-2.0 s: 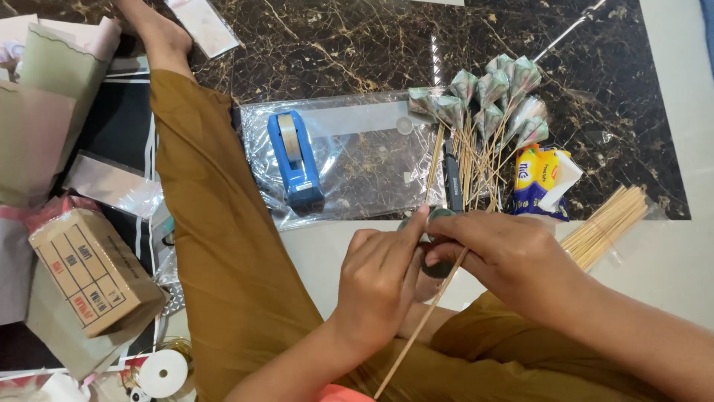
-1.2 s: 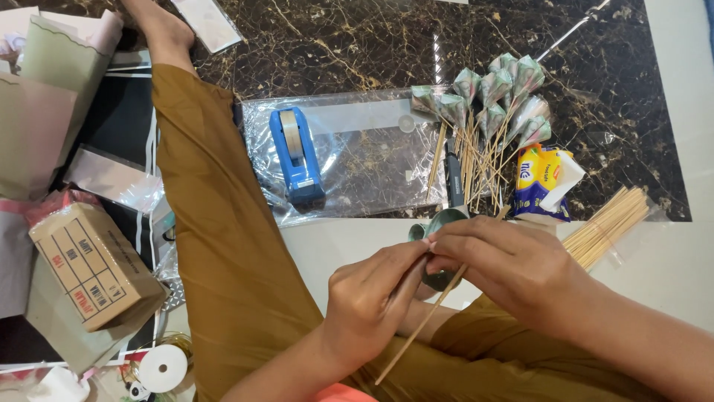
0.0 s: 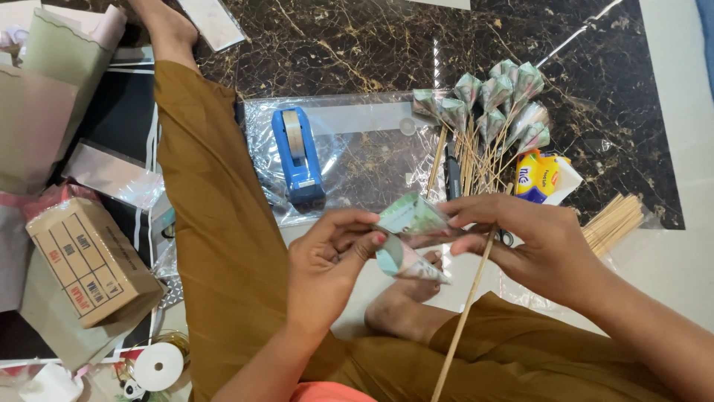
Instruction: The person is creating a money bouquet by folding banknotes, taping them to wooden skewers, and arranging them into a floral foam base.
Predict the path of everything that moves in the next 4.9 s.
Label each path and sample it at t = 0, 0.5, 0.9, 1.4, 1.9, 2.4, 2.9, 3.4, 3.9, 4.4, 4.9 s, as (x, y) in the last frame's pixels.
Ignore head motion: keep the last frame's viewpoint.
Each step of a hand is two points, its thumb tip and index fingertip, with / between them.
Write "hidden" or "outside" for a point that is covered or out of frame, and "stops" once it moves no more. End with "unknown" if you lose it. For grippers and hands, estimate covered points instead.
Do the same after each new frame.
folded green banknote: (411, 234) (399, 216) (413, 214) (419, 219) (418, 225) (421, 225) (419, 222) (419, 225) (420, 225) (418, 224) (414, 213)
wooden skewer: (471, 293) (459, 289) (455, 297) (461, 293) (472, 297) (478, 284) (481, 279) (485, 280) (483, 282) (478, 277) (456, 262)
left hand: (380, 243)/(374, 219) (365, 229)/(355, 204) (378, 244)/(368, 218) (381, 251)/(378, 227) (380, 255)/(378, 237) (389, 260)/(381, 239) (386, 257)/(380, 233) (389, 258)/(382, 238) (386, 256)/(382, 238) (381, 252)/(377, 236) (375, 236)/(370, 223)
right hand: (457, 252)/(458, 222) (449, 257)/(439, 213) (470, 225)/(462, 198) (477, 216)/(467, 194) (474, 223)/(464, 202) (474, 217)/(465, 194) (475, 215)/(469, 195) (475, 217)/(466, 201) (474, 220)/(467, 203) (475, 220)/(468, 204) (473, 213)/(468, 198)

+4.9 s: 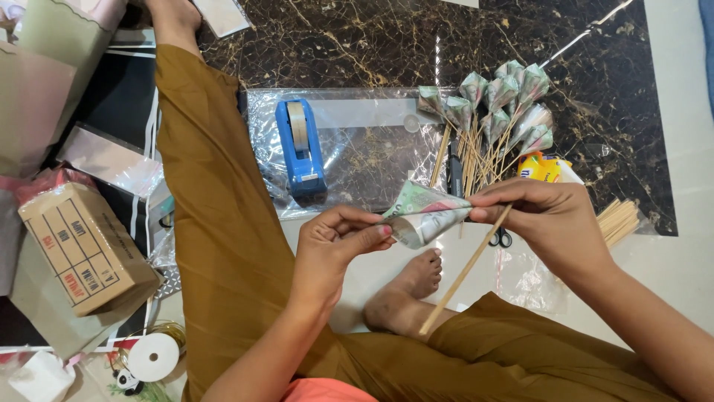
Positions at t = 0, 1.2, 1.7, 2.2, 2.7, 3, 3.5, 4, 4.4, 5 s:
folded green banknote: (424, 213) (365, 243) (355, 284) (365, 286) (341, 237) (316, 201) (327, 203) stops
wooden skewer: (469, 266) (374, 260) (351, 328) (359, 328) (423, 166) (449, 194) (442, 192) stops
left hand: (383, 235)/(379, 221) (336, 275)/(331, 247) (375, 313)/(366, 291) (385, 302)/(370, 295) (354, 244)/(349, 243) (325, 207)/(314, 210) (327, 210)/(318, 208) stops
right hand: (483, 216)/(479, 200) (407, 230)/(400, 220) (376, 274)/(369, 275) (383, 280)/(380, 281) (440, 193)/(452, 214) (450, 208)/(464, 221) (330, 170)/(334, 166) (324, 166)/(326, 166) (332, 184)/(331, 184) (326, 180)/(333, 185)

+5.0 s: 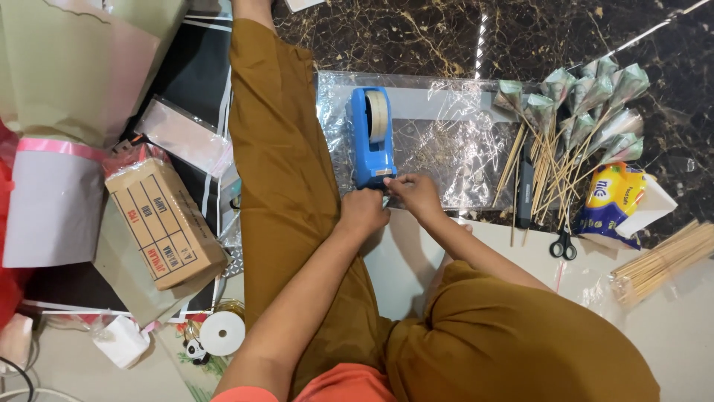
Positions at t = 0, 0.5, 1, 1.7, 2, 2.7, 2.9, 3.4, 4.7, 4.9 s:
folded green banknote: (385, 201) (385, 201) (385, 201) (387, 201) (385, 201) (378, 210) (375, 217) (372, 222) (379, 212) (381, 213)
clear tape piece: (387, 179) (393, 191) (387, 198) (388, 198) hidden hidden hidden hidden hidden hidden
left hand: (383, 212)/(373, 207) (382, 210)/(373, 205) (383, 209)/(374, 207) (386, 209)/(375, 207) (386, 209)/(379, 208) (393, 215)/(388, 211) (396, 223)/(392, 221) (393, 226)/(393, 224) (396, 217)/(390, 209) (398, 221)/(393, 213)
right hand: (384, 181)/(390, 186) (398, 190)/(400, 194) (392, 197)/(392, 195) (395, 200)/(396, 200) (392, 201)/(390, 191) (390, 196)/(388, 180) (386, 200)/(390, 175) (388, 202)/(385, 185) (393, 200)/(395, 178) (392, 201)/(393, 181)

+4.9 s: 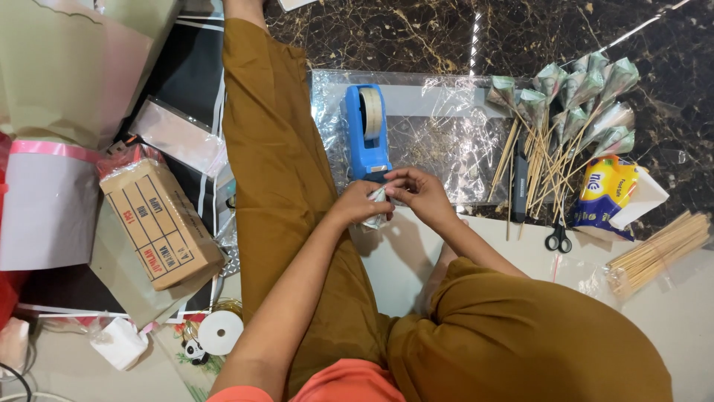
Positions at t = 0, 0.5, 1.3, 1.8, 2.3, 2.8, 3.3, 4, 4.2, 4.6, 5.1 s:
folded green banknote: (376, 207) (376, 204) (372, 197) (371, 199) (363, 216) (368, 225) (370, 229) (372, 233) stops
clear tape piece: hidden hidden hidden (384, 172) (391, 181) (394, 196) (389, 203) hidden hidden hidden hidden
left hand: (394, 214)/(389, 206) (385, 210)/(375, 208) (381, 205)/(370, 195) (379, 205)/(371, 203) (385, 203)/(379, 206) (389, 220)/(391, 223) (392, 225)/(394, 225) (392, 234)/(394, 234) (390, 239)/(392, 237) (393, 238)/(393, 234) (401, 214)/(407, 207)
right hand: (387, 193)/(387, 174) (386, 162)/(388, 160) (388, 177)/(386, 175) (388, 177)/(386, 175) (398, 177)/(397, 173) (398, 201)/(395, 161) (391, 205)/(388, 164) (391, 206)/(383, 173) (390, 210)/(378, 176) (393, 200)/(390, 204) (398, 214)/(395, 211)

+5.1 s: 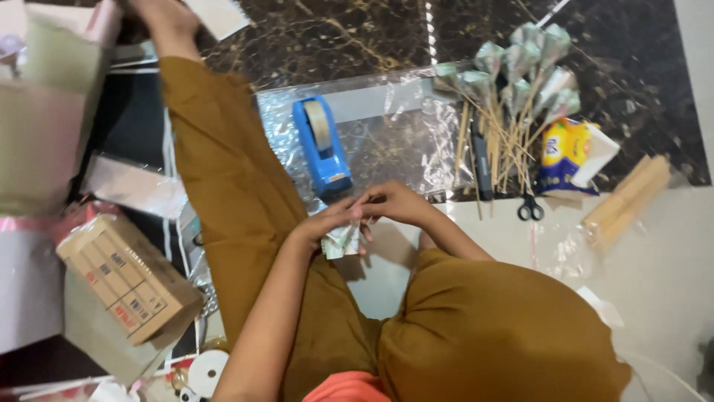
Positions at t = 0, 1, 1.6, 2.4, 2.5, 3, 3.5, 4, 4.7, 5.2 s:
folded green banknote: (343, 238) (330, 195) (338, 189) (463, 183) (478, 187) (502, 205) (475, 184) (455, 203) (351, 158) (316, 161)
wooden skewer: (475, 181) (475, 181) (504, 185) (679, 213) (695, 232) hidden outside (537, 300) (450, 228) (446, 235)
left hand: (362, 212)/(370, 203) (361, 218)/(336, 183) (363, 214)/(342, 182) (461, 202)/(461, 151) (475, 205)/(482, 152) (502, 225)/(505, 163) (492, 209)/(466, 136) (492, 221)/(460, 149) (386, 157)/(387, 141) (336, 157)/(339, 140)
right hand: (360, 213)/(357, 210) (453, 178)/(459, 174) (493, 219)/(498, 205) outside unknown

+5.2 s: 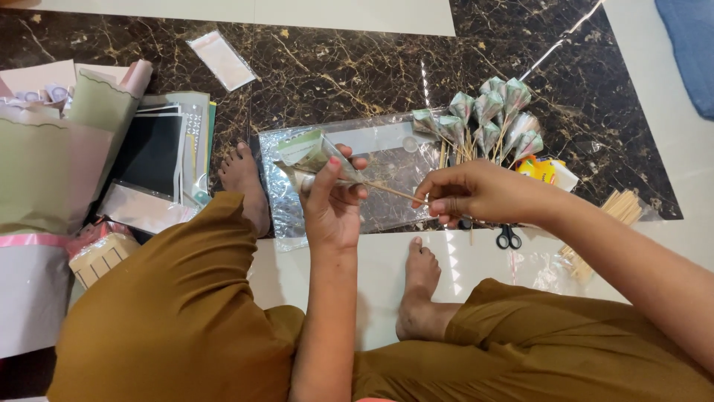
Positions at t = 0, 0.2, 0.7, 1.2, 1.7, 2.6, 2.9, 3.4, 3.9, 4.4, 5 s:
folded green banknote: (316, 163) (312, 163) (307, 162) (358, 168) (414, 156) (404, 118) (363, 183) (302, 187) (297, 205) (294, 211) (307, 215)
wooden skewer: (399, 193) (400, 195) (399, 196) (430, 196) (465, 193) (422, 163) (412, 156) (363, 145) (350, 153) (346, 167) (361, 164)
left hand: (330, 159)/(333, 150) (326, 160)/(330, 149) (321, 161)/(324, 149) (389, 168)/(388, 152) (456, 193)/(424, 152) (495, 139)/(482, 108) (409, 175)/(400, 173) (329, 171)/(324, 179) (313, 186)/(317, 189) (309, 197)/(311, 194) (323, 196)/(323, 191)
right hand: (438, 207)/(423, 204) (437, 206)/(425, 210) (439, 203)/(430, 214) (411, 194)/(403, 192) (463, 189)/(456, 186) (456, 128)/(453, 129) (417, 167)/(413, 167) (350, 152)/(344, 139) (332, 201)/(335, 205) (342, 202)/(342, 206) (341, 213)/(343, 216)

